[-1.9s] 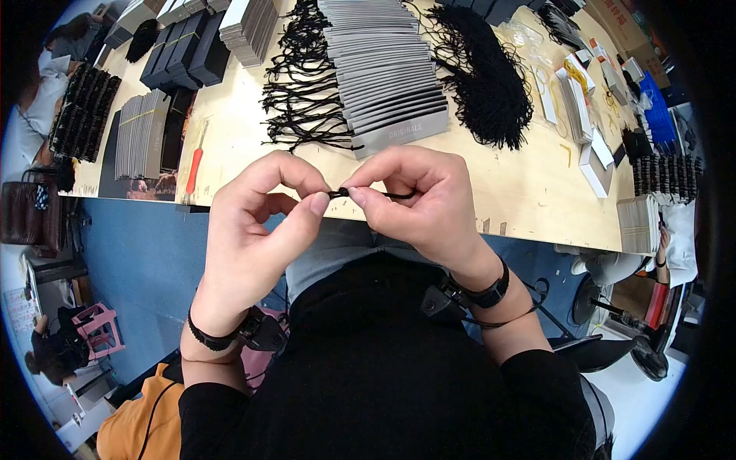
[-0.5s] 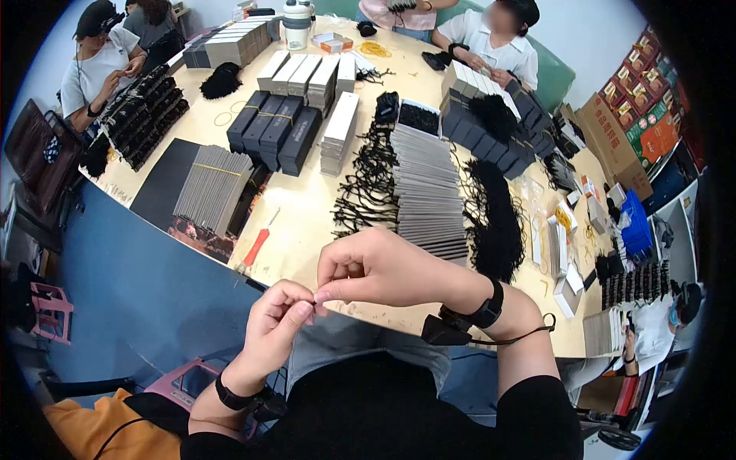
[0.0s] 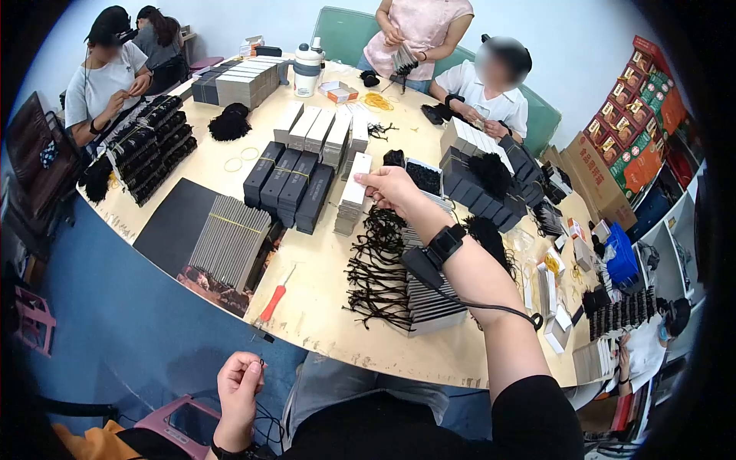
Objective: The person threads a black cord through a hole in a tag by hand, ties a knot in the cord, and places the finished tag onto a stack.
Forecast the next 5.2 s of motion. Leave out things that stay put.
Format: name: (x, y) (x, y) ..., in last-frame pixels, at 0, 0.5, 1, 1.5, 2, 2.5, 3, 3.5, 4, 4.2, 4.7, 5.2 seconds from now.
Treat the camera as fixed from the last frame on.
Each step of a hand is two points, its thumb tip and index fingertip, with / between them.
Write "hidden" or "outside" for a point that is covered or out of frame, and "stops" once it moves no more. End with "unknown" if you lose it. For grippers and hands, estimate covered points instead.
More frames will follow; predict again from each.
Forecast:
black cord with fastener: (262, 365) (264, 368) (248, 379) (234, 383) (240, 366) (247, 345) (248, 345) (250, 340) (250, 340) (250, 342) (248, 348) (256, 358)
grey and black paper tag: (358, 178) (363, 180) (290, 351) (262, 366) (253, 365) (250, 357) (250, 354) (255, 349) (253, 351) (254, 359) (253, 368) (270, 378)
left hand: (255, 364)/(259, 366) (259, 369)/(263, 371) (242, 379)/(247, 382) (228, 383)/(234, 385) (235, 369)/(240, 369) (244, 348)/(246, 349) (241, 346)/(244, 347) (245, 344)/(245, 333) (245, 347)/(242, 336) (248, 347)/(244, 341) (244, 356)/(245, 341) (252, 383)/(250, 361)
right hand: (355, 178)/(368, 188) (369, 177)/(376, 180) (295, 351)/(290, 342) (267, 360)/(269, 365) (261, 362)/(270, 368) (259, 354)/(266, 360) (257, 350)/(263, 358) (271, 361)/(274, 351) (267, 377)/(268, 346) (268, 371)/(269, 348) (262, 365)/(261, 360) (256, 372)/(258, 368)

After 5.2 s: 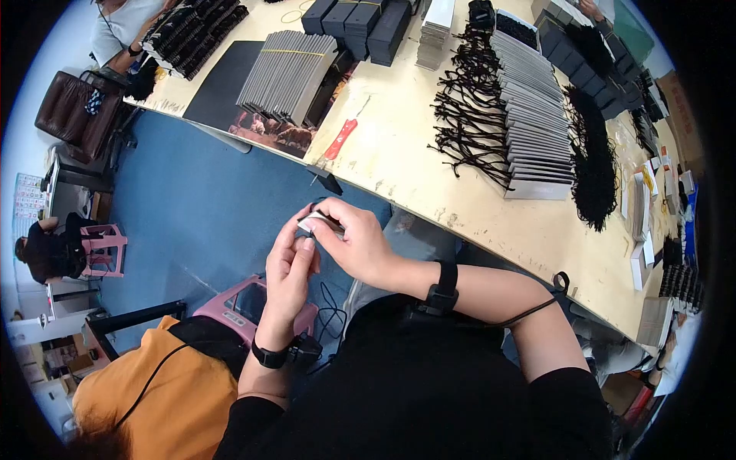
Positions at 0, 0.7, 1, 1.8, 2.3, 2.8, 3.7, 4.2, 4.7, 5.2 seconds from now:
black cord with fastener: (313, 207) (528, 204) (624, 231) (630, 203) (616, 185) (623, 179) (634, 170) (643, 160) (621, 161) (522, 171)
grey and black paper tag: (322, 227) (492, 218) (575, 230) (577, 227) (572, 215) (572, 197) (573, 211) (571, 209) (584, 213) (556, 193)
left hand: (304, 239)/(306, 213) (437, 166)/(445, 174) (529, 177)/(528, 189) (544, 167)/(536, 170) (532, 132)/(526, 145) (542, 133)/(547, 139) (575, 148)/(578, 126) (569, 91)/(579, 98) (544, 69)/(547, 59) (462, 160)/(462, 143)
right hand: (310, 225)/(314, 220) (491, 234)/(487, 203) (536, 243)/(547, 238) (574, 184)/(571, 185) (574, 174)/(568, 170) (573, 169)/(565, 165) (558, 196)/(569, 165) (555, 209)/(540, 191) (572, 218)/(558, 217) (554, 198)/(567, 187)

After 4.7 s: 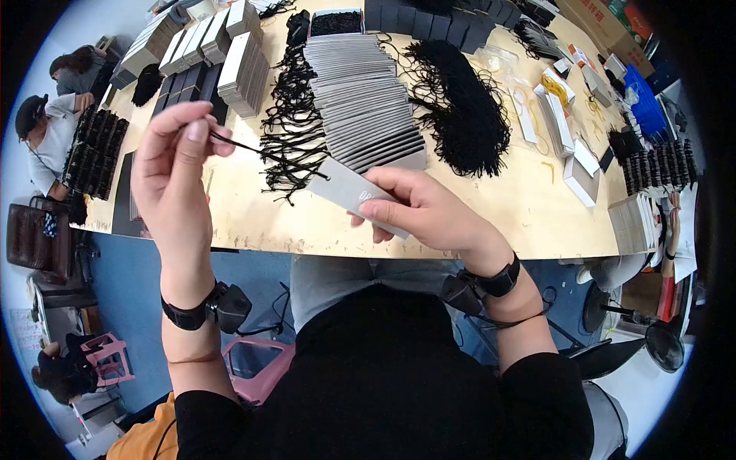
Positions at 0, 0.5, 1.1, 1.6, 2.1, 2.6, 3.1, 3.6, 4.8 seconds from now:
black cord with fastener: (267, 154) (288, 191) (231, 191) hidden hidden hidden hidden hidden hidden
grey and black paper tag: (359, 198) (378, 178) hidden hidden (390, 175) stops
rubber-banded bundle of corded tags: (150, 180) (150, 180) (150, 180) (121, 190) (142, 185) (149, 169) (143, 171) (158, 174) (162, 176)
left hand: (199, 126)/(207, 108) (272, 196)/(271, 180) (164, 206)/(113, 191) (101, 213)/(119, 191) (103, 208)/(141, 182) (151, 195)/(119, 180) (150, 200)/(111, 188) (166, 201)/(124, 184) (286, 199)/(271, 159)
right hand: (363, 206)/(359, 208) (391, 178)/(400, 160) (224, 202)/(228, 185) (168, 172)/(180, 159) (145, 148)/(141, 152) (148, 131)/(158, 141) (181, 149)/(185, 155) (184, 163)/(191, 164) (486, 69)/(490, 75)

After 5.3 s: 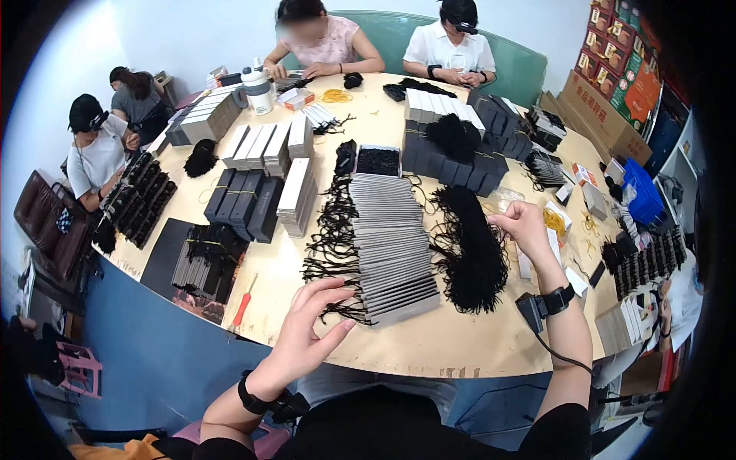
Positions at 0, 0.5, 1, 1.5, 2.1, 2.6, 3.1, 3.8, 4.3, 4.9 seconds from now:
black cord: (488, 221) (519, 190) (507, 196) (286, 327) (243, 322) (244, 334) (322, 324) (350, 327) (348, 326) (350, 336)
small black cord fastener: hidden hidden hidden hidden hidden (369, 167) (356, 311) (364, 310) (353, 325) (355, 333)
left hand: (350, 324)/(351, 297) (355, 323)/(354, 296) (386, 293)/(403, 295) (237, 277)/(250, 280) (223, 315)/(237, 322) (238, 307)/(249, 306) (341, 322)/(347, 316) (343, 329)/(347, 330) (345, 332)/(348, 336) (344, 335)/(346, 330)
right hand: (492, 219)/(504, 225) (523, 177)/(524, 178) (468, 138)/(456, 138) (316, 360)/(317, 334) (369, 166)/(373, 163) (373, 160)/(374, 151) (367, 308)/(365, 300) (369, 319)/(370, 310) (358, 334)/(359, 324) (361, 340)/(359, 333)

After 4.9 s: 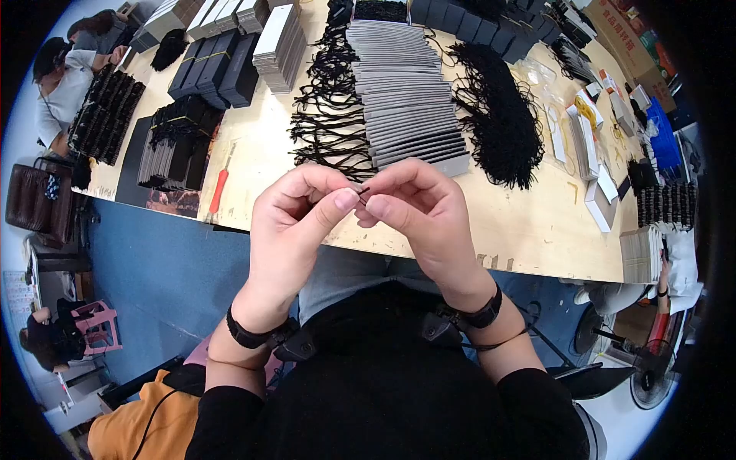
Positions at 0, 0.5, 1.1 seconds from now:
black cord: (358, 195) (354, 206) (359, 219)
small black cord fastener: (366, 191) (372, 205) (365, 218)
left hand: (349, 195)/(351, 188) (360, 212)/(359, 209) (350, 224)/(354, 215)
right hand: (376, 203)/(372, 192) (389, 208)/(386, 194) (368, 223)/(371, 201)

